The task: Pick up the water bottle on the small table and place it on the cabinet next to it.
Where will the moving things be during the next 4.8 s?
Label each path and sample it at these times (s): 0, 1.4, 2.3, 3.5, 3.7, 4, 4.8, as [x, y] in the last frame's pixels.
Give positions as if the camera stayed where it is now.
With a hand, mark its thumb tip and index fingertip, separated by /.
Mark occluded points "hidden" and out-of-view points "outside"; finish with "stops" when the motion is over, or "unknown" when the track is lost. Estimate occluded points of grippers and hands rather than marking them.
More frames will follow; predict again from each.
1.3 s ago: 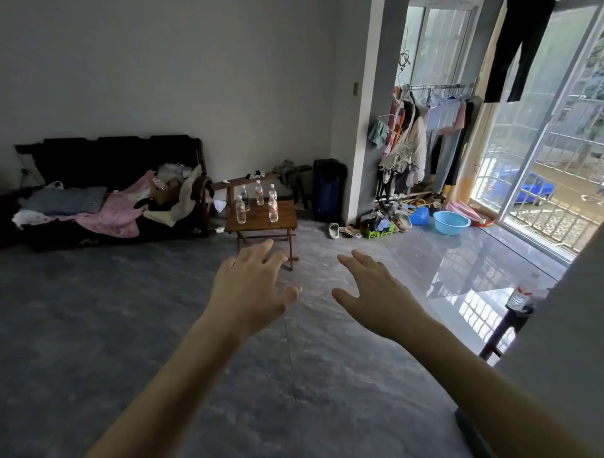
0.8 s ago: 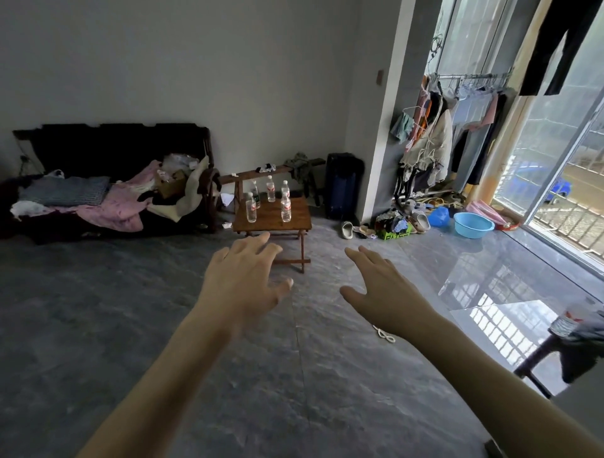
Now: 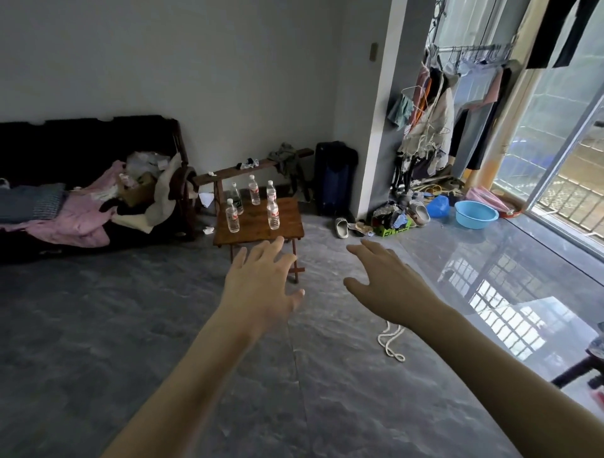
clear water bottle with red label and white cap: [273, 214] [273, 214] [273, 214] [273, 214] [273, 214] [274, 214] [275, 184]
left hand: [306, 285]/[298, 246] [269, 160]/[264, 149] [268, 147]/[263, 142] [273, 196]/[265, 190] [276, 206]/[267, 197] [278, 211]/[272, 206] [277, 182]/[273, 175]
right hand: [346, 276]/[347, 242] [291, 151]/[291, 142] [278, 142]/[277, 137] [276, 193]/[276, 195] [281, 208]/[279, 205] [281, 214]/[280, 212] [280, 203]/[278, 203]

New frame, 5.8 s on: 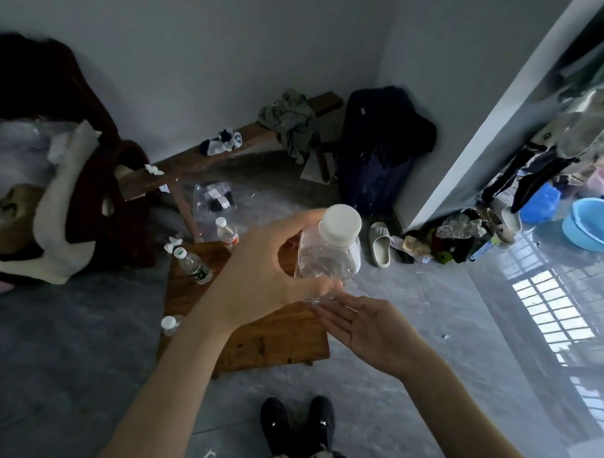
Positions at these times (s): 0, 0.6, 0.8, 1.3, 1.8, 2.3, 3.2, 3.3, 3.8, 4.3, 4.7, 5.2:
clear water bottle with red label and white cap: [328, 255] [463, 260] [504, 277] outside hidden hidden hidden hidden hidden hidden hidden hidden
left hand: [342, 286]/[341, 219] [486, 305]/[504, 212] [513, 322]/[562, 234] outside unknown
right hand: [340, 304]/[318, 296] [430, 314]/[399, 301] [457, 335]/[422, 315] outside/[479, 449] outside unknown

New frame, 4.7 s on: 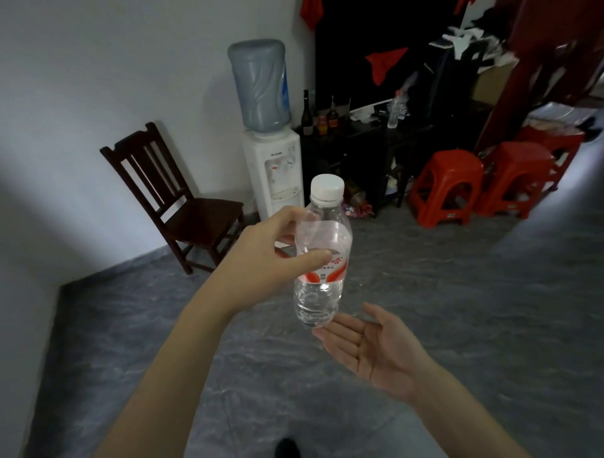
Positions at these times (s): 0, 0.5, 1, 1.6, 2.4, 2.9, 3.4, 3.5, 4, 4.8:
clear water bottle with red label and white cap: [322, 253] [303, 160] [307, 122] [325, 89] [322, 76] [335, 79] [335, 94] [334, 101] [332, 120] [333, 123]
left hand: [332, 256]/[324, 220] [304, 149]/[301, 133] [307, 111]/[307, 100] [328, 82]/[325, 72] [325, 70]/[321, 62] [337, 74]/[334, 64] [339, 87]/[335, 82] [337, 94]/[333, 92] [335, 115]/[331, 111] [330, 111]/[322, 103]
right hand: [358, 304]/[319, 322] [331, 203]/[304, 216] [331, 158]/[308, 170] [342, 117]/[326, 128] [335, 99]/[324, 105] [346, 100]/[336, 105] [345, 112]/[337, 117] [344, 116]/[336, 122] [343, 129]/[335, 137] [342, 115]/[342, 121]

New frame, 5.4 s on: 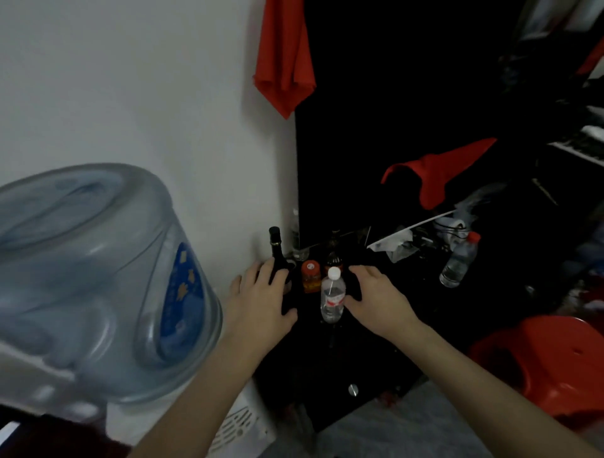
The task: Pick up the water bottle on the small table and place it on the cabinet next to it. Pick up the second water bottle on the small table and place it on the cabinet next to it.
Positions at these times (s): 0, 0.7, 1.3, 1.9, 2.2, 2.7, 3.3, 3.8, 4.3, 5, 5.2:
left hand: [297, 309]/[288, 267] outside/[37, 439] unknown
right hand: [342, 294]/[351, 265] outside/[122, 392] unknown

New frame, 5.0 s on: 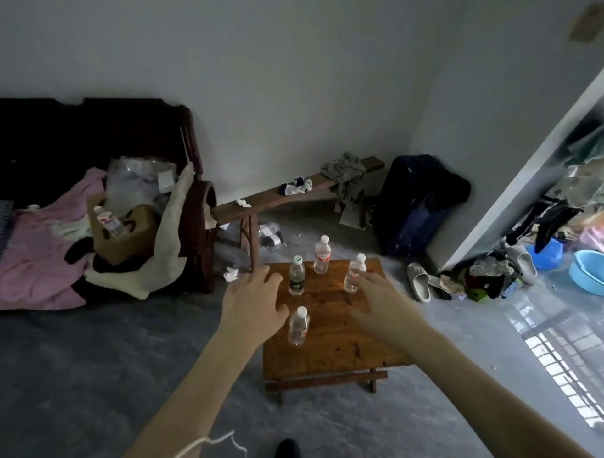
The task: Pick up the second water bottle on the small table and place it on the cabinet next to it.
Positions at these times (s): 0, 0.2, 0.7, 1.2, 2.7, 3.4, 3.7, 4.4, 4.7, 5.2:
clear water bottle with red label and white cap: [298, 327] [298, 327] [298, 327] [300, 328] [439, 203] [515, 261] outside hidden hidden hidden
left hand: [288, 301]/[281, 274] [289, 291]/[286, 268] [287, 315]/[287, 295] [302, 334]/[304, 312] [452, 210]/[458, 173] [524, 270]/[554, 231] outside unknown
right hand: [346, 308]/[344, 284] [338, 293]/[335, 278] [327, 318]/[321, 307] [314, 337]/[310, 331] [431, 248]/[406, 251] [515, 314]/[471, 311] [596, 425]/[552, 401] unknown

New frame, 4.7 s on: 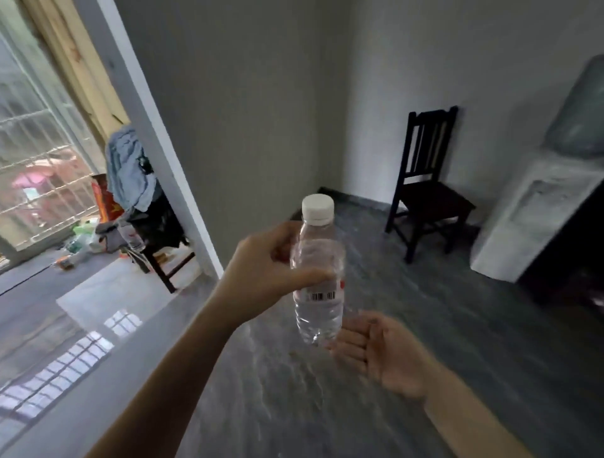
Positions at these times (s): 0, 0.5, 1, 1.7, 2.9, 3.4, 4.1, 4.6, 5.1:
clear water bottle with red label and white cap: [318, 272] [434, 265] [563, 257] outside outside outside outside outside outside
left hand: [332, 276]/[323, 239] [443, 271]/[455, 236] [581, 264]/[587, 232] outside outside outside outside outside outside
right hand: [353, 321]/[333, 328] [442, 321]/[412, 320] [552, 321]/[510, 317] outside outside outside outside outside outside

